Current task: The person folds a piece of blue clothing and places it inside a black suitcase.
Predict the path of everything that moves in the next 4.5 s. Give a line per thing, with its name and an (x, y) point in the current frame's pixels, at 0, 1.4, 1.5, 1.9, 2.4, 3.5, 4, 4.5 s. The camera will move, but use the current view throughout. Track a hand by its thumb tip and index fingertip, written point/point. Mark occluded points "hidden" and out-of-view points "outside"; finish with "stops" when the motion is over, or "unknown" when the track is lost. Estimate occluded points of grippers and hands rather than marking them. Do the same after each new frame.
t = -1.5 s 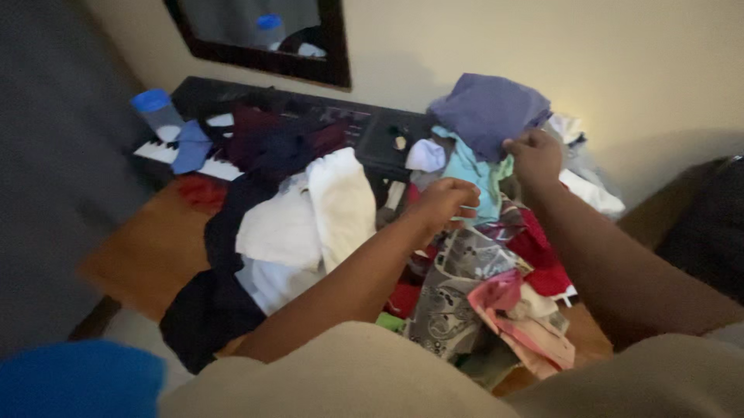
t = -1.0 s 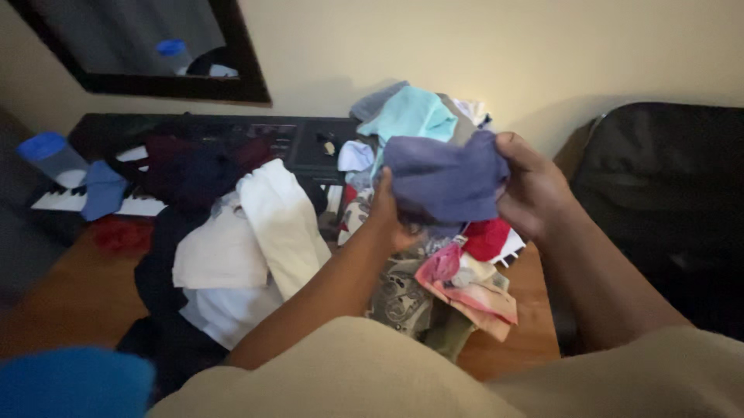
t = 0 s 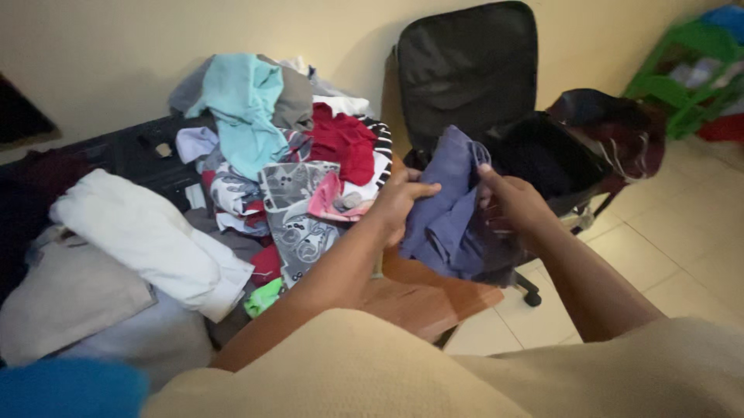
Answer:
blue sleeveless top: (451, 209) outside outside outside outside outside outside outside
left hand: (436, 186)/(433, 180) outside outside outside outside outside outside outside
right hand: (488, 174)/(486, 200) outside outside outside outside outside outside outside

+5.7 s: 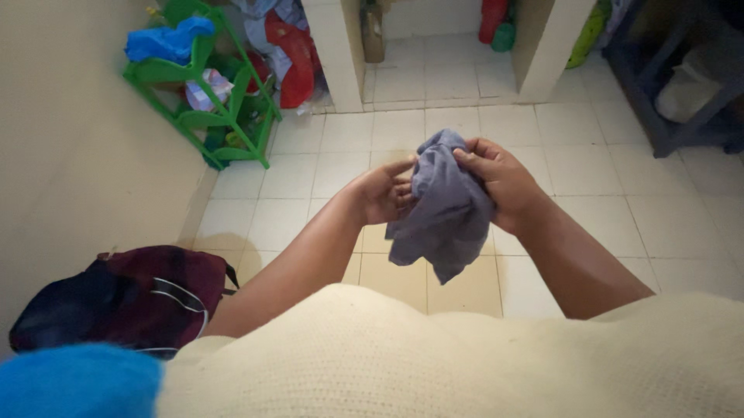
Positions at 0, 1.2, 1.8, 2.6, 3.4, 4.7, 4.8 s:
blue sleeveless top: (444, 207) (432, 141) (424, 157) (427, 142) (395, 146) (400, 151) (400, 150)
left hand: (413, 157)/(425, 181) (407, 66)/(425, 62) (359, 128)/(350, 127) (375, 82)/(384, 81) (362, 131)/(337, 107) (334, 120)/(347, 117) (337, 118)/(353, 116)
right hand: (459, 148)/(449, 150) (438, 107)/(436, 103) (433, 51)/(434, 47) (426, 105)/(420, 99) (377, 73)/(371, 79) (404, 120)/(387, 107) (399, 110)/(389, 104)

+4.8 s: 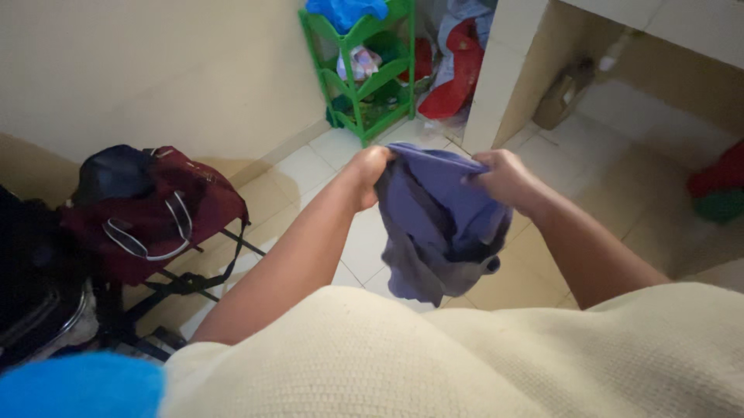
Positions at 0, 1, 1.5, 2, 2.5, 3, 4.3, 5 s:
blue sleeveless top: (439, 221) (417, 235) (425, 255) (437, 272) (426, 240) (423, 250) (419, 269) (403, 244)
left hand: (401, 154)/(420, 161) (426, 157)/(440, 172) (406, 175)/(409, 189) (425, 234)/(438, 245) (415, 184)/(419, 191) (426, 188)/(436, 196) (407, 215)/(423, 219) (381, 224)/(379, 223)
right hand: (463, 185)/(462, 171) (451, 215)/(438, 205) (422, 219)/(405, 222) (430, 186)/(429, 186) (458, 233)/(454, 220) (439, 237)/(429, 225) (458, 171)/(456, 181) (440, 160)/(431, 166)

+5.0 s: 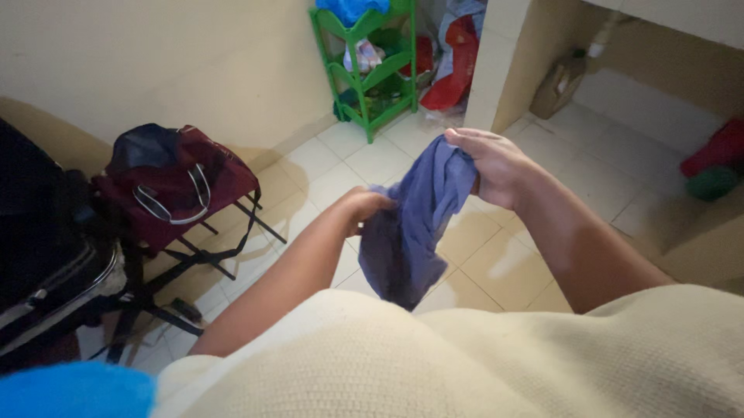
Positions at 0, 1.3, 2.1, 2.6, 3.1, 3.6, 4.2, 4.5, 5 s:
blue sleeveless top: (415, 221) (436, 209) (465, 176) (478, 169) (469, 177) (466, 176) (449, 209) (438, 229) (394, 212)
left hand: (393, 204)/(392, 204) (450, 149)/(448, 146) (414, 143)/(417, 144) (390, 171)/(389, 164) (367, 175)/(373, 176) (361, 184)/(350, 176) (321, 214)/(326, 213) (379, 177)/(378, 178) (412, 152)/(413, 155)
right hand: (450, 133)/(442, 139) (468, 137)/(466, 141) (522, 87)/(511, 94) (612, 37)/(594, 37) (607, 76)/(598, 72) (626, 65)/(609, 61) (573, 94)/(561, 93) (491, 119)/(481, 120) (452, 159)/(451, 134)

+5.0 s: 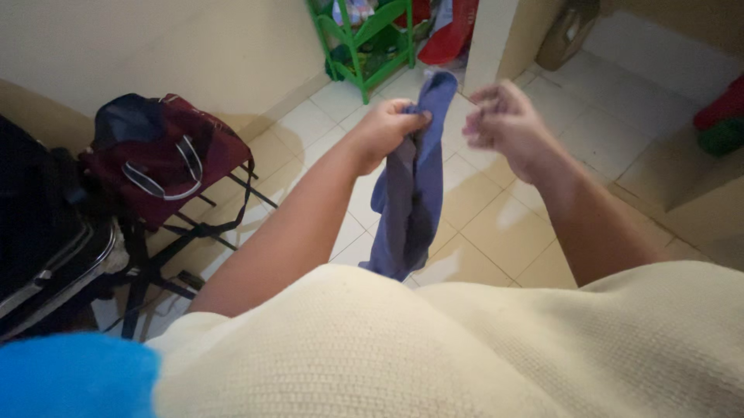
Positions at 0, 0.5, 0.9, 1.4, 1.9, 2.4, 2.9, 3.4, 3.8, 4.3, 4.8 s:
blue sleeveless top: (412, 180) (419, 174) (430, 158) (418, 169) (436, 159) (432, 176) (453, 160) (459, 175) (451, 151) (443, 162) (418, 206)
left hand: (433, 115)/(433, 119) (396, 94)/(401, 100) (434, 207)/(421, 183) (402, 90)/(421, 102) (414, 204)/(421, 196) (440, 90)/(451, 90) (427, 74)/(425, 93) (366, 100)/(364, 94) (361, 85)/(381, 108) (330, 101)/(336, 106) (318, 137)/(318, 134)
right hand: (475, 122)/(473, 96) (437, 146)/(425, 149) (442, 68)/(431, 75) (435, 169)/(425, 152) (439, 84)/(432, 87) (440, 151)/(459, 107) (521, 125)/(516, 114) (572, 145)/(574, 132) (564, 109)/(519, 133) (582, 117)/(537, 125) (530, 144)/(524, 138)

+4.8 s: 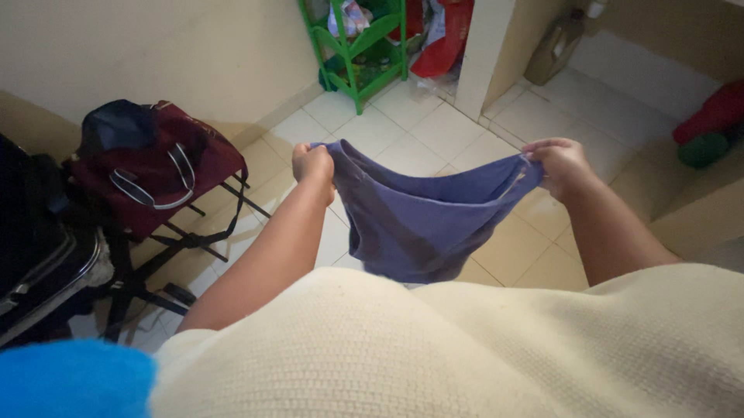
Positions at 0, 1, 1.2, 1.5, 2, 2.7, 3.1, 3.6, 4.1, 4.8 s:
blue sleeveless top: (421, 218) (435, 219) (438, 220) (445, 217) (444, 225) (423, 220) (434, 206) (437, 204) (430, 210) (438, 223)
left hand: (320, 150)/(320, 147) (356, 152)/(355, 145) (370, 178)/(374, 159) (376, 195)/(363, 155) (386, 184)/(358, 156) (351, 168)/(341, 149) (344, 153)/(339, 147) (345, 141)/(346, 138) (351, 151)/(347, 162) (451, 153)/(447, 157)
right hand: (531, 155)/(525, 150) (565, 155)/(557, 145) (555, 145)/(543, 139) (557, 152)/(554, 131) (562, 144)/(568, 130) (544, 156)/(535, 164) (567, 126)/(555, 136) (540, 139)/(540, 129) (547, 137)/(547, 138) (464, 145)/(468, 140)

